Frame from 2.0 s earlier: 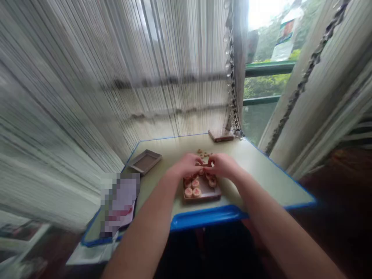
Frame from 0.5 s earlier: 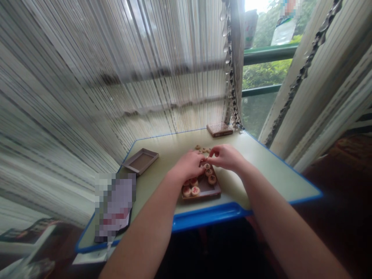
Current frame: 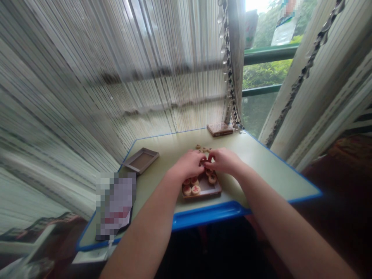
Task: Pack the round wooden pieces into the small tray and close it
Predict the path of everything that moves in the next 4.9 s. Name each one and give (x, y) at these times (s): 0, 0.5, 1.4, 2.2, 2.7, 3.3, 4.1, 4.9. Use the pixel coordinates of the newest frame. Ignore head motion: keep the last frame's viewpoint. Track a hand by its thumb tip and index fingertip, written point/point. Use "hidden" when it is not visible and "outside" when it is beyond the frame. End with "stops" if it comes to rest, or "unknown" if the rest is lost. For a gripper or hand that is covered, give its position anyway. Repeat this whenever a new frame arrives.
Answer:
round wooden chess piece: hidden (207, 164) (204, 165) (205, 164) (205, 165) hidden hidden (200, 166)
left hand: (204, 167)/(207, 163) (206, 166)/(207, 162) (201, 165)/(200, 161) (201, 168)/(202, 166) (203, 167)/(205, 165) (208, 175)/(206, 167) (201, 165)/(203, 160) (190, 153)/(195, 152)
right hand: (206, 164)/(210, 163) (210, 163)/(209, 163) (210, 165)/(208, 163) (209, 164)/(208, 162) (210, 164)/(207, 164) (211, 173)/(214, 173) (214, 183)/(219, 182) (212, 154)/(211, 154)

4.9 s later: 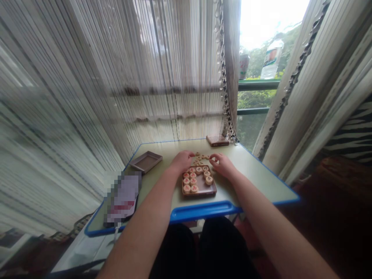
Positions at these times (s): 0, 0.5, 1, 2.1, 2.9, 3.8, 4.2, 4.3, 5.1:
left hand: (190, 158)/(194, 157) (193, 160)/(193, 165) (187, 162)/(191, 163) (187, 164)/(189, 160) (193, 165)/(190, 164) (194, 165)/(192, 163) (191, 163)/(189, 161) (191, 162)/(189, 161) (191, 158)/(191, 157)
right hand: (209, 160)/(208, 161) (212, 166)/(207, 161) (209, 163)/(207, 162) (209, 166)/(210, 162) (206, 162)/(200, 162) (207, 162)/(205, 159) (206, 163)/(203, 159) (205, 163)/(201, 160) (205, 166)/(202, 164)

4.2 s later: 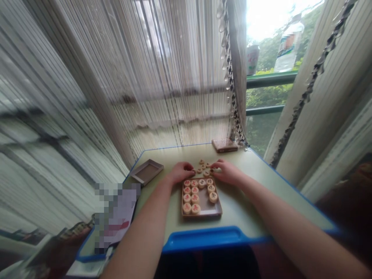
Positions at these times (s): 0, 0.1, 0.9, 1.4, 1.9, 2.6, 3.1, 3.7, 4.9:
round wooden chess piece: hidden hidden hidden hidden (197, 172) (189, 163) (190, 174) (195, 182) (196, 182)
round wooden chess piece: hidden hidden hidden hidden (211, 170) (213, 169) (222, 175) (217, 212) (216, 210)
left hand: (196, 174)/(194, 171) (195, 173)/(194, 171) (196, 168)/(196, 167) (196, 170)/(197, 169) (198, 173)/(197, 170) (190, 162)/(190, 159) (189, 173)/(189, 170) (195, 181)/(195, 178) (196, 182)/(197, 179)
right hand: (213, 173)/(210, 169) (212, 173)/(208, 169) (212, 177)/(208, 175) (212, 176)/(210, 172) (211, 174)/(209, 170) (216, 171)/(210, 166) (222, 176)/(219, 174) (215, 216)/(214, 210) (215, 216)/(213, 211)

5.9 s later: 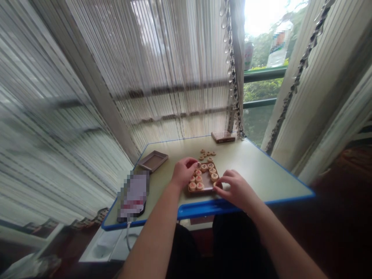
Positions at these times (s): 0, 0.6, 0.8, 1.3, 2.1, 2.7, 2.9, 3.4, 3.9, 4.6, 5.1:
round wooden chess piece: (199, 164) (203, 166) (208, 169) (208, 173) hidden hidden hidden hidden (215, 170) (215, 175) (214, 182)
left hand: (198, 164)/(198, 163) (203, 166)/(200, 164) (208, 170)/(205, 167) (209, 172)/(207, 171) (211, 175)/(213, 177) (194, 167)/(202, 171) (188, 164)/(195, 169) (191, 167)/(195, 170) (215, 178)/(215, 172) (214, 177)/(216, 171) (207, 178)/(212, 177)
right hand: (215, 186)/(216, 187) (217, 184)/(216, 179) (217, 180)/(214, 170) (216, 185)/(213, 177) (218, 187)/(216, 183) (212, 184)/(209, 182) (208, 185)/(209, 184) (204, 175)/(205, 174) (219, 173)/(215, 173) (217, 181)/(216, 172) (216, 186)/(215, 180)

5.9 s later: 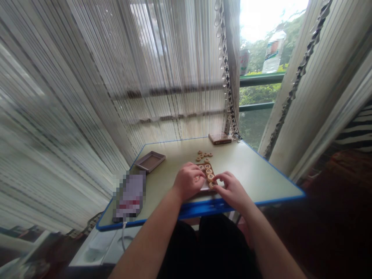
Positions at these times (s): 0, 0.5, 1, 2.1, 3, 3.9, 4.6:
round wooden chess piece: hidden hidden hidden (206, 159) (207, 161) (209, 157) (201, 174)
left hand: (203, 178)/(206, 179) (194, 155)/(198, 155) (195, 157)/(197, 158) (194, 159)/(198, 160) (193, 159)/(196, 160) (188, 159)/(191, 160) (189, 158)/(192, 160)
right hand: (215, 185)/(212, 182) (210, 153)/(206, 153) (200, 169)/(200, 167) (208, 154)/(210, 152) (206, 157)/(206, 158) (208, 160)/(209, 159) (203, 179)/(205, 178)

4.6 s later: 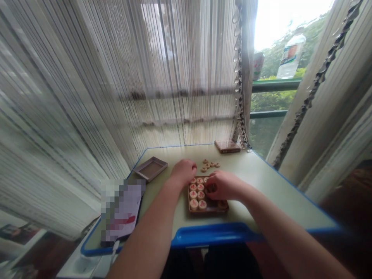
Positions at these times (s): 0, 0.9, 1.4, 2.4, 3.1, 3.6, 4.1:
round wooden chess piece: (203, 169) (203, 169) (203, 170) (207, 174) (206, 173) (207, 176) (211, 195)
left hand: (195, 168)/(197, 170) (196, 169)/(198, 171) (200, 172)/(202, 171) (204, 178)/(210, 176) (204, 175)/(209, 173) (205, 177)/(208, 177) (211, 195)/(213, 197)
right hand: (211, 195)/(213, 193) (211, 192)/(215, 191) (210, 192)/(215, 190) (211, 191)/(215, 189) (212, 194)/(215, 190) (218, 167)/(218, 165) (219, 164)/(221, 164)

